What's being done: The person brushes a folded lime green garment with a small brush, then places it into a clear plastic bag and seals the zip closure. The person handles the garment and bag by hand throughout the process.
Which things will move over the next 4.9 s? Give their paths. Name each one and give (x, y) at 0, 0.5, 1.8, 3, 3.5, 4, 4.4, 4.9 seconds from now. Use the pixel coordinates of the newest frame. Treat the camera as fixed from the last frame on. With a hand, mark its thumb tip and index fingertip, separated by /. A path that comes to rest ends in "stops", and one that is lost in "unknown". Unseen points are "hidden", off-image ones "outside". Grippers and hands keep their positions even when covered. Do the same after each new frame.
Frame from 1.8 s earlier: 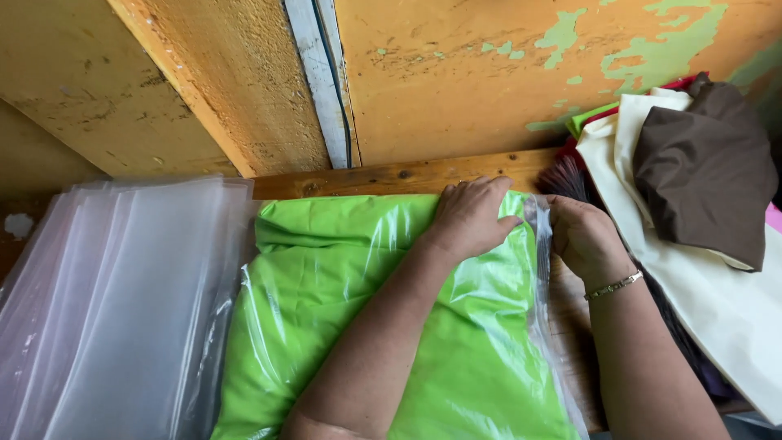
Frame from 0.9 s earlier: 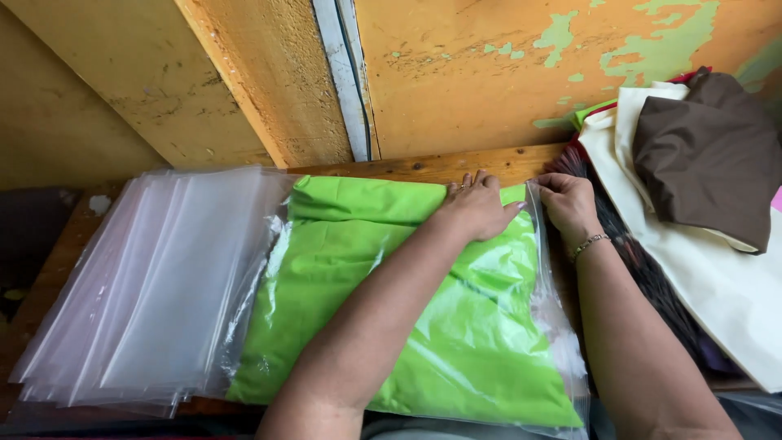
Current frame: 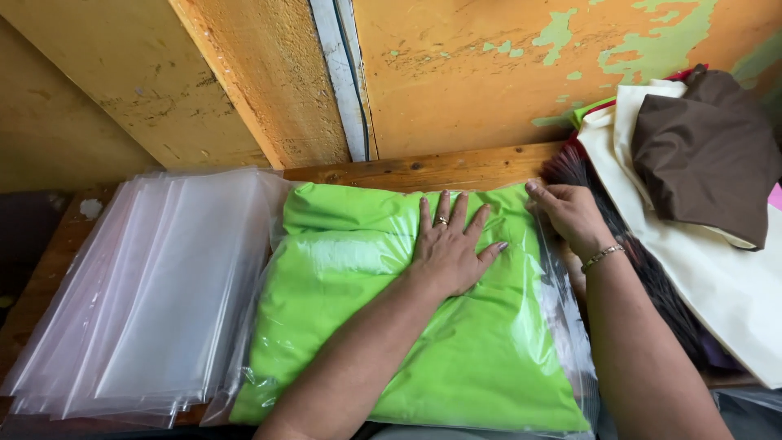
folded lime green garment: (406, 306) (411, 300) (423, 291) (383, 281) (399, 259) (417, 265) stops
clear plastic zip bag: (409, 306) (417, 301) (428, 293) (399, 285) (422, 262) (438, 268) (438, 265) (445, 262)
left hand: (504, 243)/(484, 209) (477, 198)/(454, 177) (404, 182)/(345, 167) (511, 172)/(479, 178) (518, 149)/(496, 148) (436, 153)/(411, 136) (463, 156)/(442, 119) (453, 164)/(420, 154)
right hand: (527, 189)/(529, 206) (534, 181)/(535, 186) (534, 179)/(538, 193) (530, 175)/(505, 176) (530, 148)/(511, 153) (541, 177)/(523, 175) (505, 170)/(475, 173) (564, 186)/(559, 182)

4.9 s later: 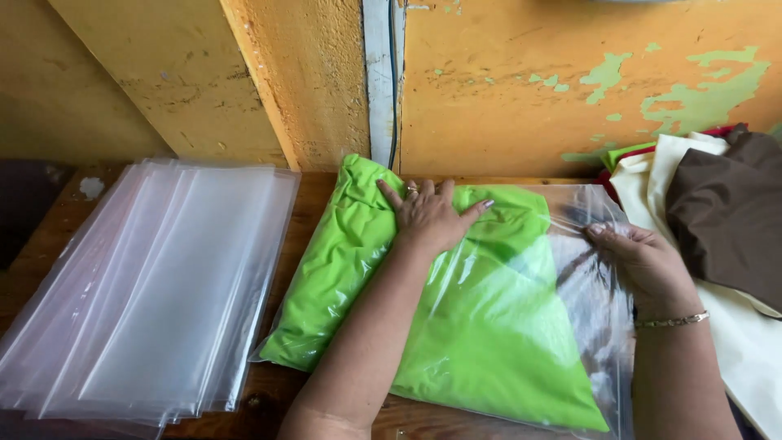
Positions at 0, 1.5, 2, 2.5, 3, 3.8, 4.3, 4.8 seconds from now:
folded lime green garment: (434, 291) (408, 299) (409, 296) (409, 308) (415, 303) (416, 289) stops
clear plastic zip bag: (464, 296) (426, 301) (428, 299) (427, 310) (434, 306) (435, 292) stops
left hand: (490, 199)/(450, 180) (530, 228)/(503, 183) (535, 219)/(503, 169) (542, 240)/(519, 203) (575, 212)/(580, 208) (575, 214)/(576, 212) (580, 217)/(583, 215) (577, 214)/(577, 213)
right hand: (597, 234)/(592, 229) (573, 228)/(586, 221) (560, 221)/(558, 218) (579, 219)/(565, 223) (595, 227)/(582, 233) (577, 228)/(576, 226) (582, 225)/(585, 222) (579, 222)/(581, 220)

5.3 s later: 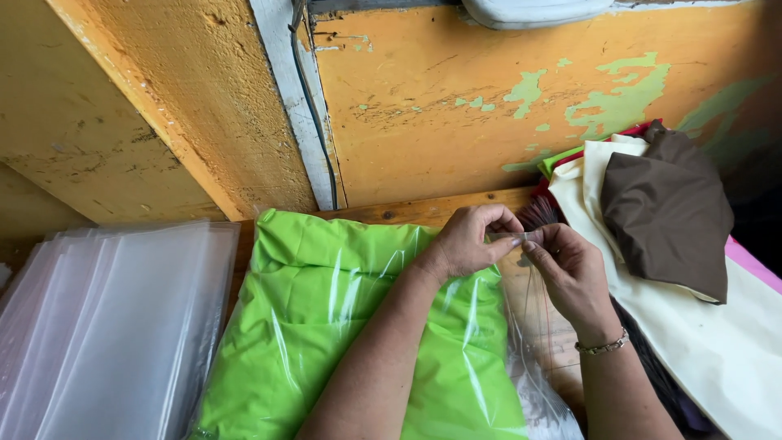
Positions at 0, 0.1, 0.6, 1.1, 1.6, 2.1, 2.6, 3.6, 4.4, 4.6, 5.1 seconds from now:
left hand: (516, 246)/(519, 236) (510, 247)/(512, 233) (517, 254)/(517, 238) (514, 236)/(516, 230) (515, 240)/(515, 237) (502, 217)/(502, 219) (516, 243)/(515, 233) (482, 210)/(474, 211) (484, 211)/(478, 210) (495, 219)/(487, 218) (494, 220)/(488, 218)
right hand: (523, 241)/(524, 238) (523, 243)/(525, 236) (526, 235)/(525, 239) (514, 247)/(517, 259) (514, 244)/(514, 251) (508, 250)/(511, 267) (507, 252)/(509, 267) (502, 275)/(509, 299) (511, 266)/(511, 270) (515, 266)/(516, 267) (519, 269)/(517, 274)

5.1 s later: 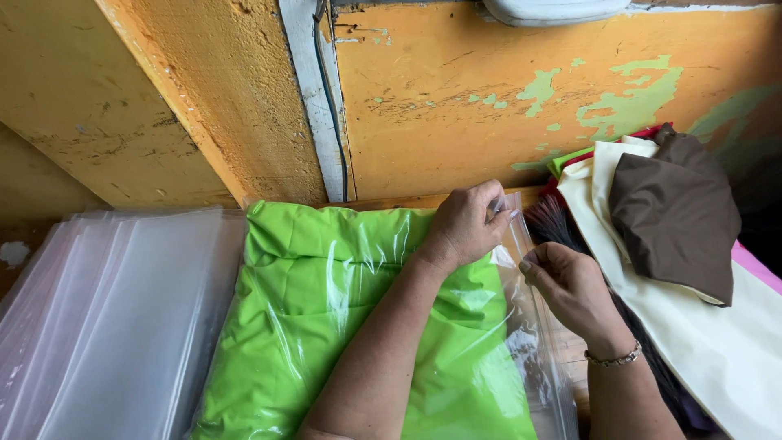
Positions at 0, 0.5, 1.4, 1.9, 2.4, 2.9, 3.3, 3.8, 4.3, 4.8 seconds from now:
folded lime green garment: (369, 325) (369, 324) (368, 327) (360, 330) (353, 332) (355, 327) (357, 327) (361, 326) stops
clear plastic zip bag: (387, 323) (387, 323) (384, 324) (375, 326) (367, 327) (370, 322) (372, 322) (376, 322) stops
left hand: (505, 216)/(499, 214) (511, 220)/(503, 218) (504, 223)/(504, 218) (475, 208)/(475, 203) (452, 199)/(451, 194) (461, 203)/(461, 197) (475, 212)/(476, 204) (486, 219)/(487, 209) (504, 234)/(504, 227) (491, 216)/(493, 209)
right hand: (528, 265)/(526, 270) (522, 258)/(518, 257) (512, 270)/(514, 285) (502, 284)/(505, 303) (494, 298)/(506, 322) (507, 275)/(502, 281) (510, 287)/(506, 289) (503, 275)/(499, 274) (495, 257)/(493, 262) (495, 269)/(499, 294)

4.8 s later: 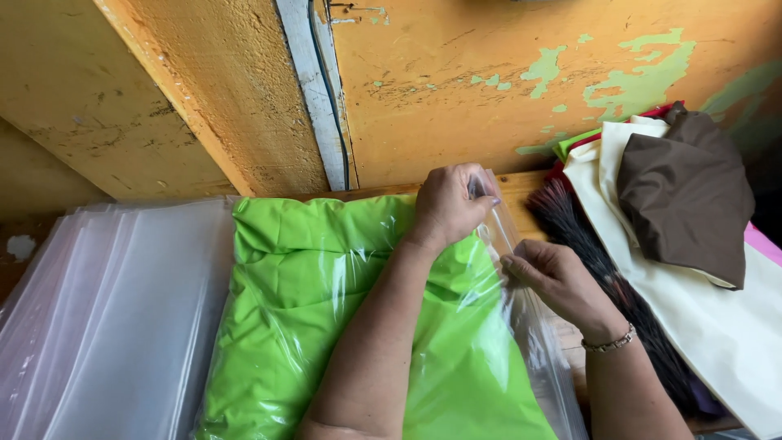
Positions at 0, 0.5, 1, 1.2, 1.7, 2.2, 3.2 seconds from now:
folded lime green garment: (367, 318) (354, 318) (363, 319) (372, 319) (418, 325) (422, 320) (418, 312)
clear plastic zip bag: (382, 314) (368, 314) (379, 316) (387, 317) (434, 320) (439, 314) (434, 307)
left hand: (493, 202)/(495, 195) (464, 186)/(449, 185) (488, 193)/(473, 175) (522, 170)/(493, 127) (569, 222)/(536, 208) (537, 270)/(530, 222) (528, 269)/(515, 223)
right hand: (497, 256)/(502, 281) (512, 321)/(534, 345) (540, 387)/(552, 399) (557, 374)/(569, 355) (620, 363)/(637, 346) (480, 384)/(518, 318) (474, 379)/(508, 311)

